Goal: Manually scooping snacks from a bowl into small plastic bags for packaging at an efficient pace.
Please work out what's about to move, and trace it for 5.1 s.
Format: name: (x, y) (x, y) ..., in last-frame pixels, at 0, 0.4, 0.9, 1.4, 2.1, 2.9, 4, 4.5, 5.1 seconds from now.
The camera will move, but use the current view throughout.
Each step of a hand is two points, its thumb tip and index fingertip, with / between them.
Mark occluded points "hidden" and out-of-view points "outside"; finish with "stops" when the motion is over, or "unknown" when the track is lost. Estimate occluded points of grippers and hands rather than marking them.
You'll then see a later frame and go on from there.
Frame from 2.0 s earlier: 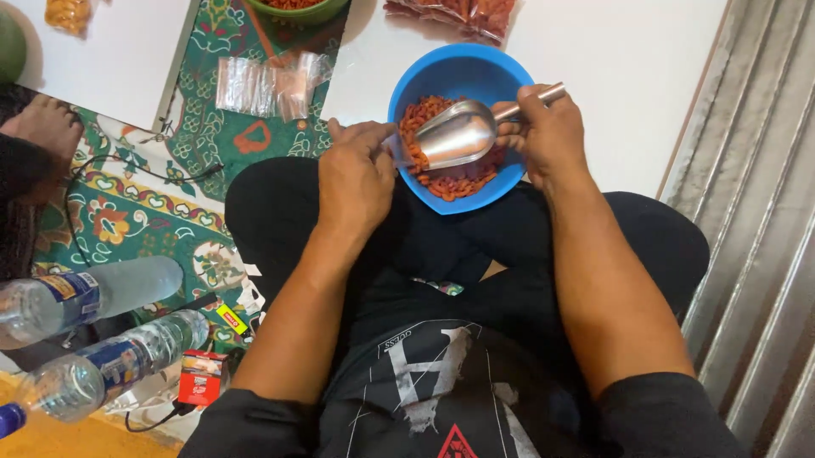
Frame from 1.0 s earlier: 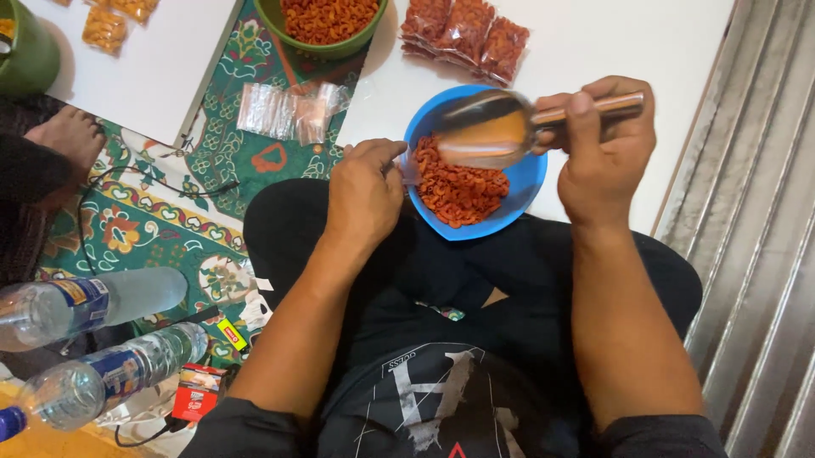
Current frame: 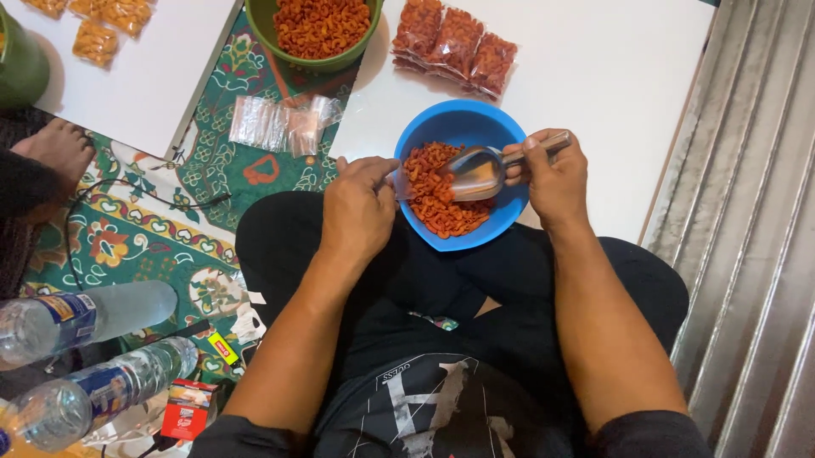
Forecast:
metal scoop: (484, 170) (466, 174) (484, 160) (454, 160) (487, 168) (472, 178) (456, 163) (487, 177) (523, 161)
small clear plastic snack bag: (399, 182) (397, 185) (396, 186) (392, 183) (392, 186) (393, 188) (392, 185) (372, 179) (383, 170)
left hand: (384, 186)/(399, 164) (381, 187)/(399, 165) (381, 188)/(398, 164) (381, 189)/(395, 164) (375, 190)/(390, 165) (378, 189)/(395, 165) (378, 188)/(394, 167) (355, 182)/(373, 155) (358, 169)/(380, 139)
right hand: (533, 138)/(533, 140) (517, 144)/(518, 145) (558, 132)/(560, 135) (532, 126)/(538, 123) (500, 156)/(503, 153) (520, 145)/(522, 146) (530, 143)/(539, 138) (531, 144)/(532, 148) (504, 182)/(530, 158)

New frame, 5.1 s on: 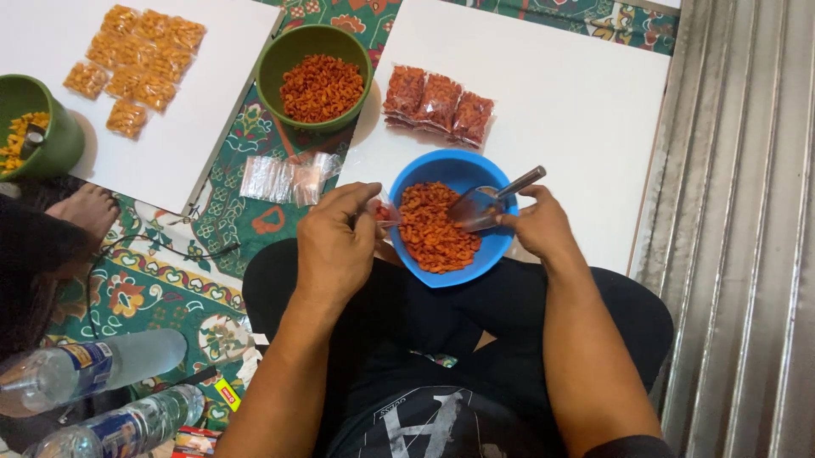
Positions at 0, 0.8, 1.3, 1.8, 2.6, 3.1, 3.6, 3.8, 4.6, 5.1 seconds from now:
small clear plastic snack bag: (383, 214) (482, 233) (456, 246) (466, 244) (458, 259) (458, 272) (463, 269) (464, 269) (451, 251) (452, 262)
left hand: (361, 213)/(380, 187) (454, 225)/(475, 193) (458, 292)/(461, 257) (466, 291)/(463, 268) (468, 303)/(460, 280) (462, 289)/(458, 285) (469, 309)/(464, 285) (473, 316)/(470, 291) (467, 300)/(462, 277) (466, 305)/(459, 276)
right hand: (499, 220)/(521, 198) (449, 246)/(465, 248) (452, 285)/(454, 256) (464, 285)/(462, 260) (455, 281)/(458, 269) (460, 272)/(460, 253) (462, 267)/(462, 259) (467, 260)/(464, 254) (459, 298)/(465, 275) (455, 291)/(458, 275)

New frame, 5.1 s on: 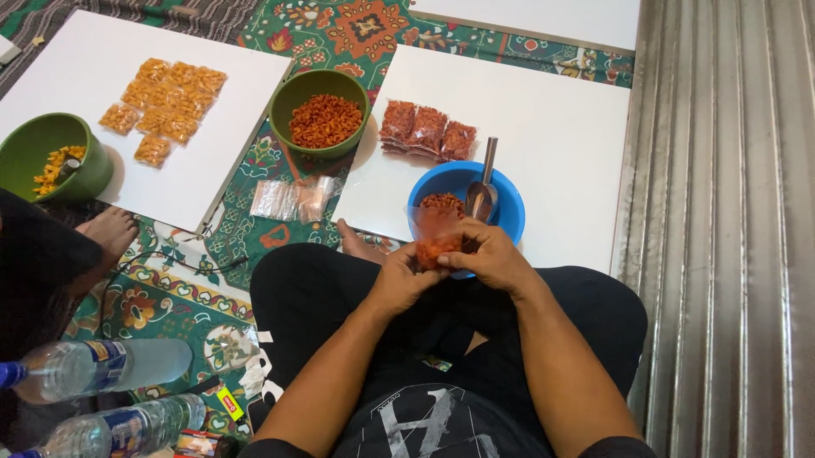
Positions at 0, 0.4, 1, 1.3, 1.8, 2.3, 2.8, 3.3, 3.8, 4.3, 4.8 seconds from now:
small clear plastic snack bag: (436, 239) (433, 243) (435, 245) (439, 255) (433, 232) (425, 193) (401, 160) (392, 153) (389, 151) (391, 151) (395, 157)
left hand: (450, 278)/(443, 253) (446, 279)/(437, 263) (446, 277)/(440, 262) (452, 285)/(448, 265) (446, 260)/(441, 247) (410, 217)/(417, 194) (407, 178)/(405, 160) (402, 174)/(397, 159) (402, 170)/(398, 156) (402, 167)/(398, 154) (403, 178)/(401, 163)
right hand: (438, 261)/(441, 249) (436, 265)/(442, 258) (437, 246)/(445, 220) (435, 236)/(434, 234) (441, 223)/(433, 206) (487, 124)/(490, 116) (462, 140)/(474, 140) (470, 165)/(474, 167) (472, 167)/(472, 158) (487, 165)/(489, 166) (503, 158)/(502, 167)

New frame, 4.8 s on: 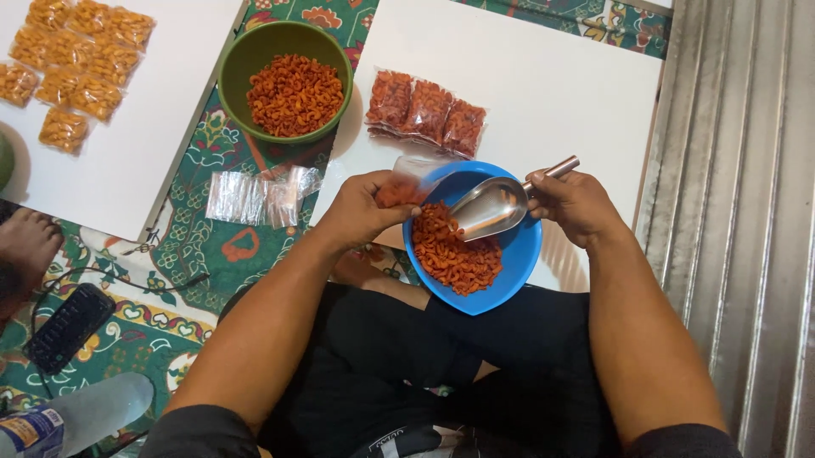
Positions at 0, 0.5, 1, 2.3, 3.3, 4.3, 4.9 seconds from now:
metal scoop: (498, 205) (538, 186) (543, 154) (500, 214) (555, 186) (517, 191) (492, 205)
small clear plastic snack bag: (406, 186) (430, 203) (439, 213) (436, 206) (445, 208) (434, 206) (431, 209)
left hand: (418, 215)/(414, 193) (432, 241)/(431, 211) (429, 248)/(439, 220) (440, 243)/(440, 218) (431, 245)/(442, 223) (435, 240)/(434, 218) (435, 243)/(435, 217)
right hand: (536, 174)/(530, 182) (592, 155)/(577, 164) (612, 110)/(601, 101) (524, 184)/(523, 185) (615, 146)/(602, 152) (553, 161)/(557, 163) (505, 185)/(507, 182)

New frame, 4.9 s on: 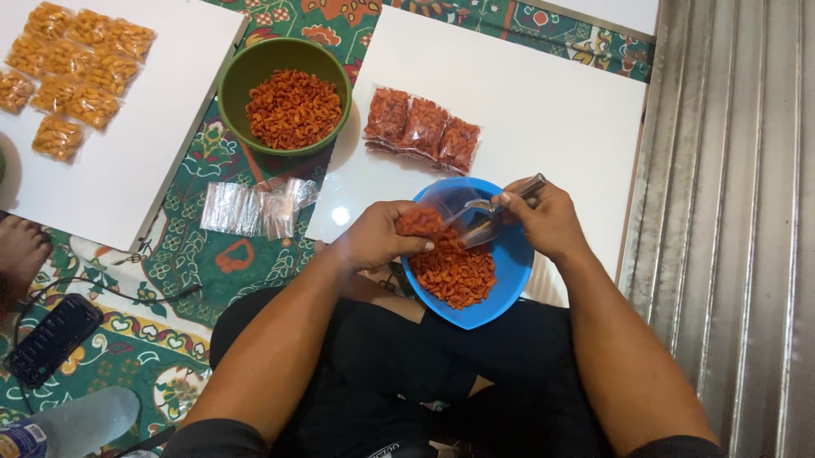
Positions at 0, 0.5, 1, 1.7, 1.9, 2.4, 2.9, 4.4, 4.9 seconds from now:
metal scoop: (489, 216) (490, 217) (511, 210) (547, 164) (554, 155) (496, 213) (495, 234) (549, 175) (533, 195)
small clear plastic snack bag: (430, 219) (431, 220) (432, 217) (438, 223) (441, 221) (434, 221) (437, 222) (448, 243) (430, 220)
left hand: (434, 252)/(435, 227) (434, 255)/(433, 231) (435, 256)/(434, 231) (426, 261)/(438, 231) (426, 261)/(438, 236) (435, 263)/(436, 239) (437, 264)/(437, 239) (438, 273)/(443, 258) (435, 259)/(433, 241)
right hand: (503, 197)/(504, 194) (527, 186)/(526, 191) (557, 175)/(555, 184) (629, 111)/(625, 105) (640, 113)/(647, 103) (493, 205)/(508, 200) (520, 199)/(520, 203) (618, 118)/(613, 116) (577, 149)/(582, 153)

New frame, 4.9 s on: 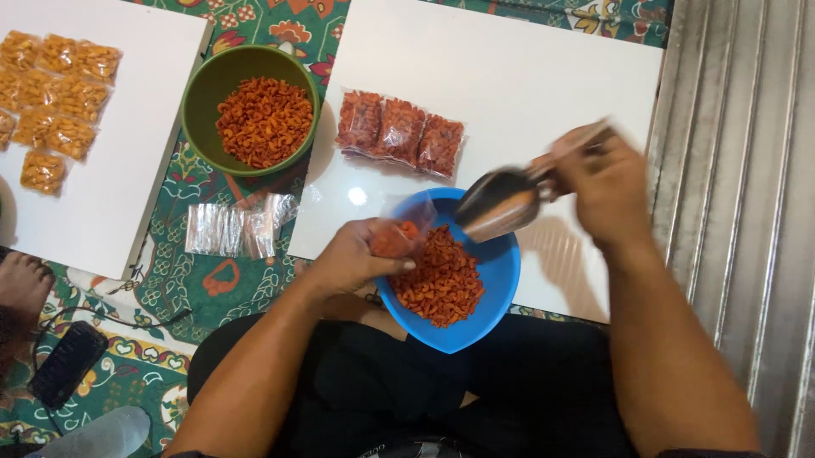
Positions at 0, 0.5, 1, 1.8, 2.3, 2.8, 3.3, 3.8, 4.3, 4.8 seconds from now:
metal scoop: (509, 198) (464, 215) (479, 229) (563, 169) (559, 166) (478, 218) (481, 235) (503, 232) (569, 172) (540, 186)
small clear plastic snack bag: (401, 232) (395, 221) (404, 220) (429, 234) (425, 228) (411, 210) (414, 215) (416, 217) (428, 237) (421, 228)
left hand: (408, 273)/(406, 254) (406, 265)/(403, 244) (414, 265)/(407, 247) (417, 269)/(420, 253) (418, 265)/(422, 246) (417, 255)/(413, 232) (423, 255)/(421, 235) (417, 255)/(426, 229) (416, 273)/(426, 250) (414, 267)/(428, 238)
right hand: (556, 143)/(565, 145) (465, 211)/(474, 200) (495, 195)/(494, 193) (650, 107)/(644, 106) (663, 116)/(662, 104) (493, 192)/(497, 187) (508, 183)/(509, 187) (539, 164)/(536, 171) (691, 108)/(684, 106) (628, 138)/(625, 138)

